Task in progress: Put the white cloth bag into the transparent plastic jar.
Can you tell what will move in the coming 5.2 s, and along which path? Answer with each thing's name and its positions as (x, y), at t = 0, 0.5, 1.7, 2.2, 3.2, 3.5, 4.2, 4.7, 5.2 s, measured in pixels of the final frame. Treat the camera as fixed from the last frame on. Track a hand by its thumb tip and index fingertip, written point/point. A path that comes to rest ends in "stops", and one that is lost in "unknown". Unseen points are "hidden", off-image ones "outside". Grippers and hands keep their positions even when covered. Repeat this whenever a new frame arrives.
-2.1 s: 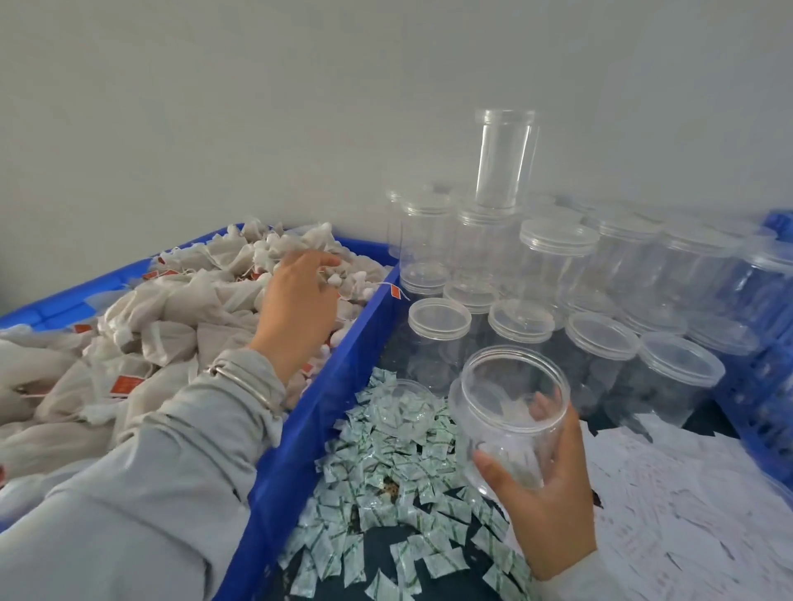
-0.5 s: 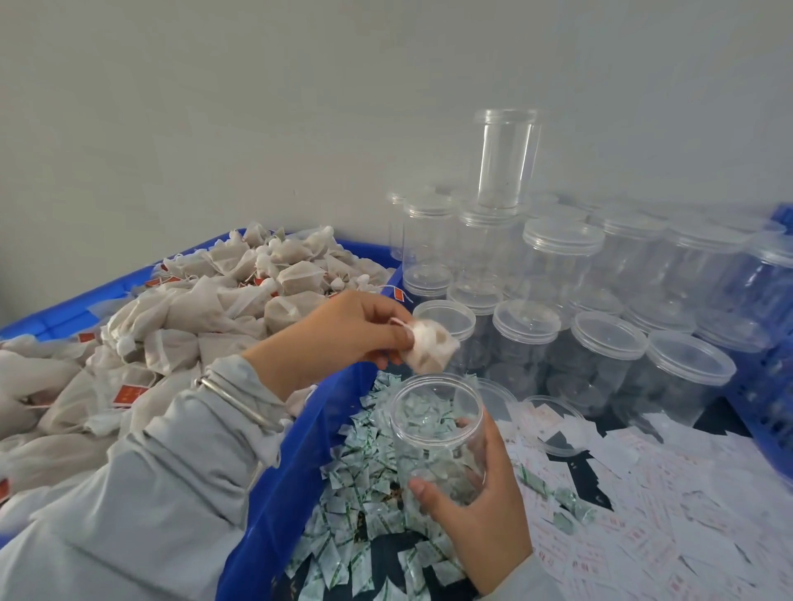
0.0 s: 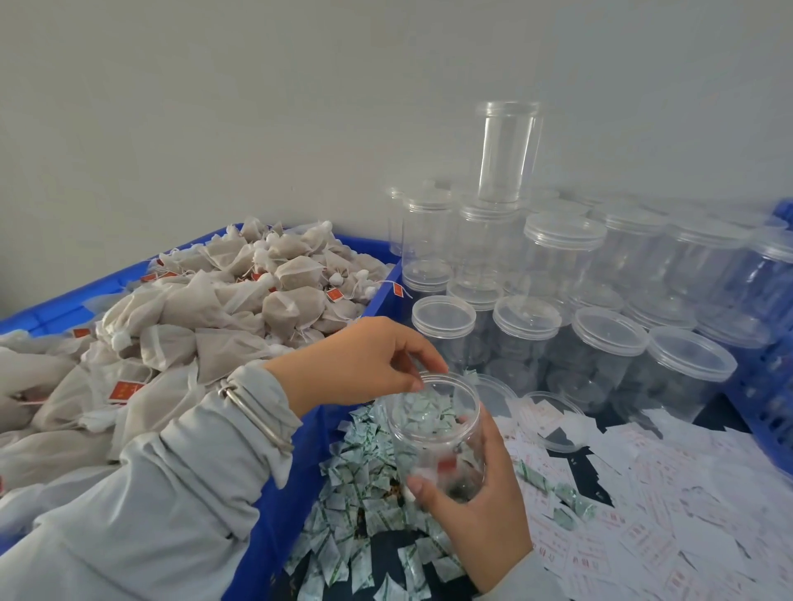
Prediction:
white cloth bag: hidden hidden (431, 406) (439, 457) (438, 458) (440, 458) (447, 461) hidden hidden
white cloth bag: hidden hidden hidden hidden hidden hidden (433, 402) (435, 464) (436, 465)
left hand: (425, 382)/(453, 374) (276, 313)/(281, 289) (449, 398)/(442, 386) (445, 360)/(448, 355) (308, 326)/(293, 284) (317, 315)/(306, 320) (424, 395)/(442, 390) (375, 319)/(396, 303) (309, 332)/(320, 310)

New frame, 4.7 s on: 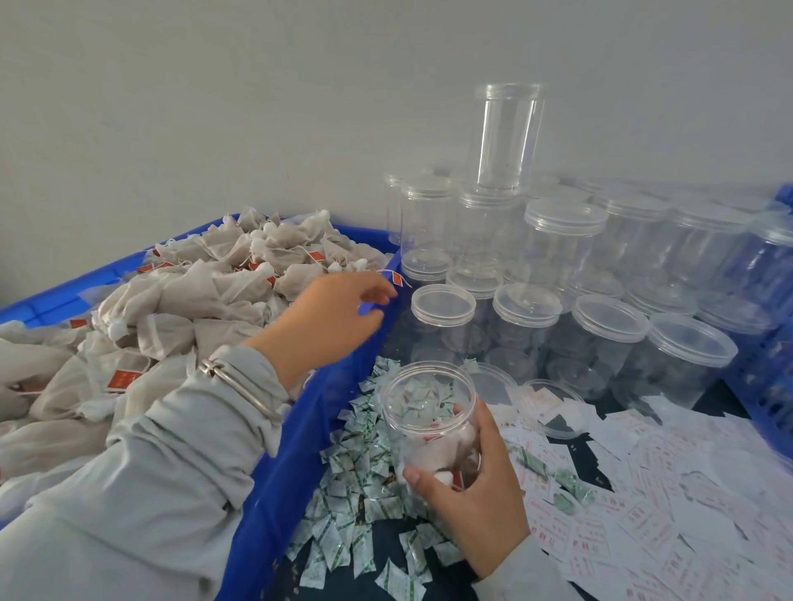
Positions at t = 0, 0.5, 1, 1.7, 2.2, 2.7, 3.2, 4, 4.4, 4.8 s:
white cloth bag: hidden hidden hidden (421, 329) (432, 427) (436, 446) (435, 447) (435, 447) (437, 446) hidden
white cloth bag: hidden hidden hidden hidden hidden hidden hidden (352, 270) (467, 373) (439, 399)
left hand: (374, 306)/(395, 291) (308, 322)/(319, 300) (300, 324)/(300, 336) (415, 311)/(415, 322) (440, 392)/(443, 392) (289, 316)/(311, 296) (305, 335)/(306, 325) (334, 246)/(335, 256) (433, 351)/(438, 334) (413, 376)/(421, 383)

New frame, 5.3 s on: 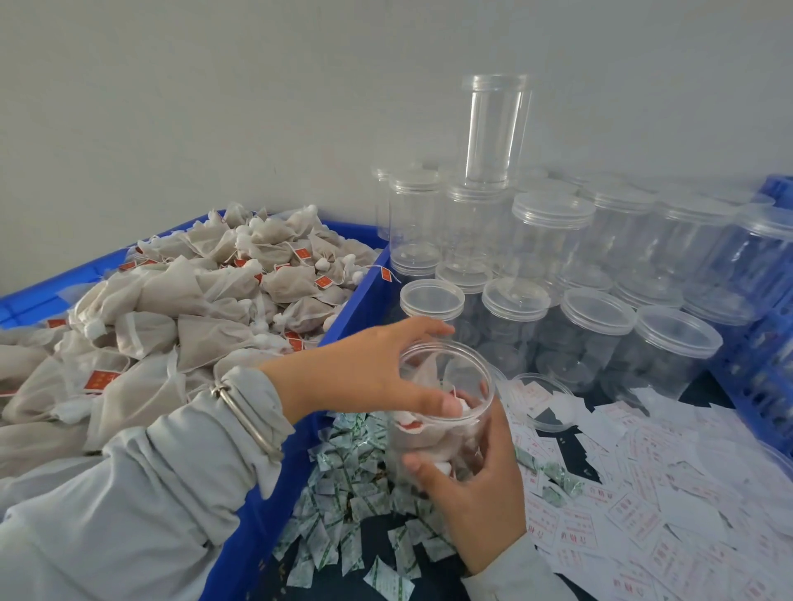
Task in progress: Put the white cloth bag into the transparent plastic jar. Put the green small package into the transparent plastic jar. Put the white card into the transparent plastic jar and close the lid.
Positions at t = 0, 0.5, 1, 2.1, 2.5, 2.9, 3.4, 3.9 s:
transparent plastic jar: (440, 415) (399, 344) (402, 361) (424, 398) (450, 392) (463, 410) (458, 418) (456, 423)
white cloth bag: (430, 399) (389, 344) (392, 357) (412, 379) (434, 374) (449, 392) (444, 396) hidden
small green packet: hidden hidden hidden (431, 388) (462, 375) (476, 397) (465, 410) hidden
white card: hidden hidden hidden hidden hidden (543, 483) (566, 410) (471, 407)
left hand: (467, 420)/(467, 328) (438, 326)/(391, 252) (435, 347)/(396, 268) (448, 424)/(427, 334) (485, 394)/(447, 318) (501, 419)/(454, 339) (488, 433)/(455, 348) (489, 450)/(460, 354)
right hand: (399, 473)/(454, 378) (417, 460)/(439, 399) (433, 451)/(424, 447) (500, 376)/(497, 364) (556, 459)/(543, 436) (514, 481)/(522, 461) (580, 416)/(582, 410) (482, 409)/(479, 408)

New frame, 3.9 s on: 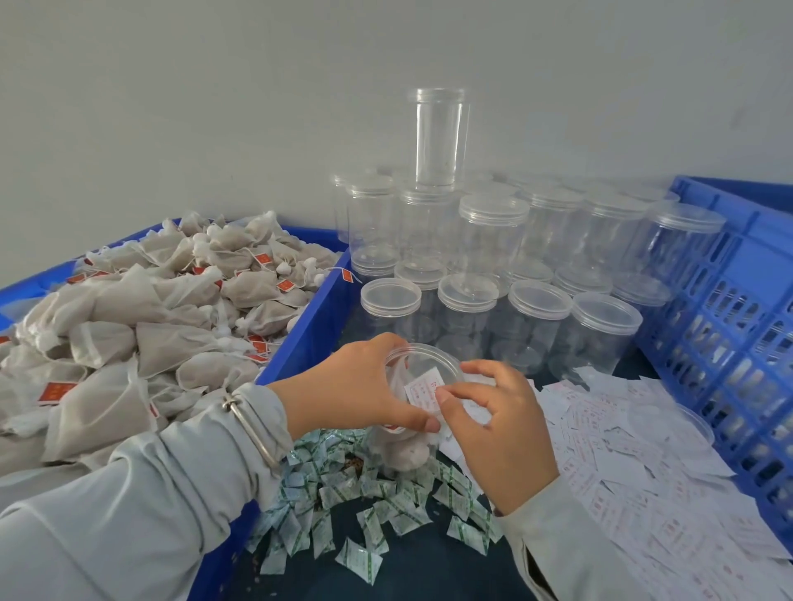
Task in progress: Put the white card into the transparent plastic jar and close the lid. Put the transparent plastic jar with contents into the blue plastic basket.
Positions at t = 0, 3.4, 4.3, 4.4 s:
transparent plastic jar: (673, 249) hidden (463, 332) (461, 352)
clear plastic jar lid: (688, 217) hidden (444, 295) (440, 326)

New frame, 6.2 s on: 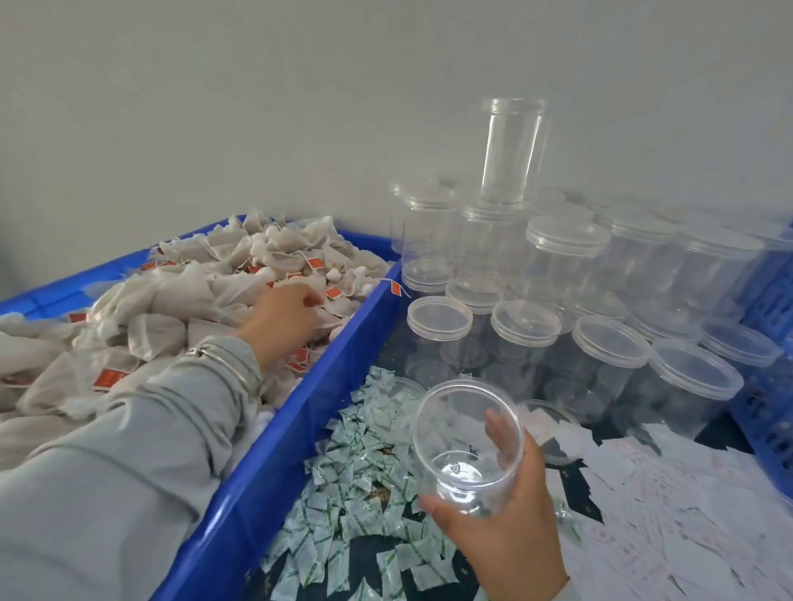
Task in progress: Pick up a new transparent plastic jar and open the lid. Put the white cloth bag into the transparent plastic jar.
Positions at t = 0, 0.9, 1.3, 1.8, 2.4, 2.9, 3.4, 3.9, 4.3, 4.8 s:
transparent plastic jar: (467, 451) (414, 455) (410, 450) (422, 452) (419, 448) (415, 450) stops
white cloth bag: hidden (325, 303) (393, 317) (434, 390) (432, 461) (432, 463) (434, 460) (433, 464) stops
white cloth bag: hidden hidden hidden hidden hidden hidden (329, 303) (397, 362) (420, 392) (393, 462)
left hand: (307, 310)/(318, 298) (315, 290)/(311, 303) (387, 292)/(396, 292) (444, 372)/(444, 362) (293, 300)/(301, 282) (287, 318)/(297, 306) (317, 282)/(332, 268) (393, 335)/(417, 333) (412, 376)/(446, 377) (370, 330)/(398, 311)
right hand: (408, 531)/(477, 415) (380, 546)/(419, 425) (370, 535)/(429, 430) (382, 521)/(439, 425) (383, 524)/(424, 431) (373, 528)/(426, 430) (378, 525)/(425, 430) (381, 519)/(425, 429) (378, 519)/(427, 426) (380, 518)/(423, 432)

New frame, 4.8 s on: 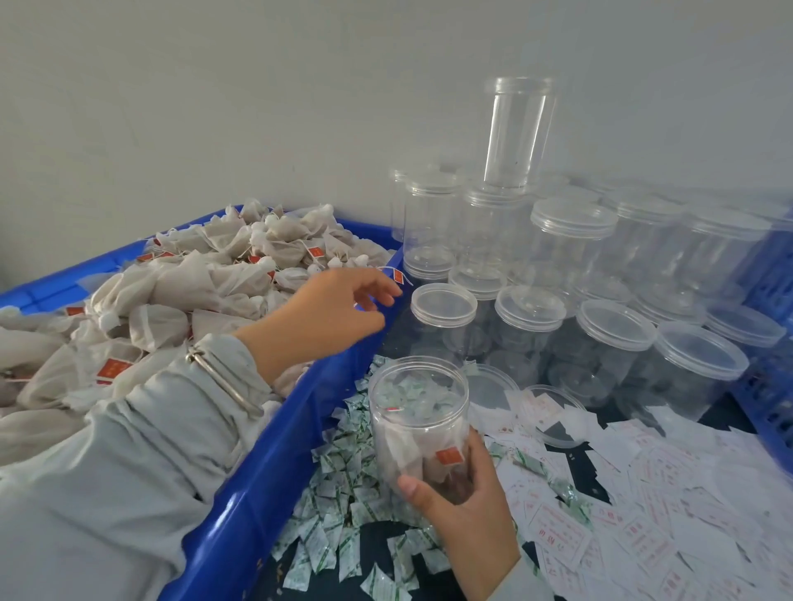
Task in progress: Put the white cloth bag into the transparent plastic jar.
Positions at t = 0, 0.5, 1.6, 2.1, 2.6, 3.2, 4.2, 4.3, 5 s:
white cloth bag: (445, 454) (446, 453) (444, 451) (444, 455) (446, 469) stops
white cloth bag: (401, 449) (399, 448) (397, 448) (396, 449) (390, 453) stops
white cloth bag: hidden hidden (330, 278) (406, 322) (421, 445) (425, 451) stops
white cloth bag: hidden hidden hidden hidden hidden hidden (326, 302) (340, 295) (412, 367)
left hand: (375, 317)/(404, 297) (317, 318)/(337, 304) (325, 287)/(326, 267) (409, 304)/(415, 290) (417, 338)/(434, 326) (303, 314)/(321, 298) (346, 268)/(328, 278) (352, 253)/(321, 266) (435, 346)/(437, 329)

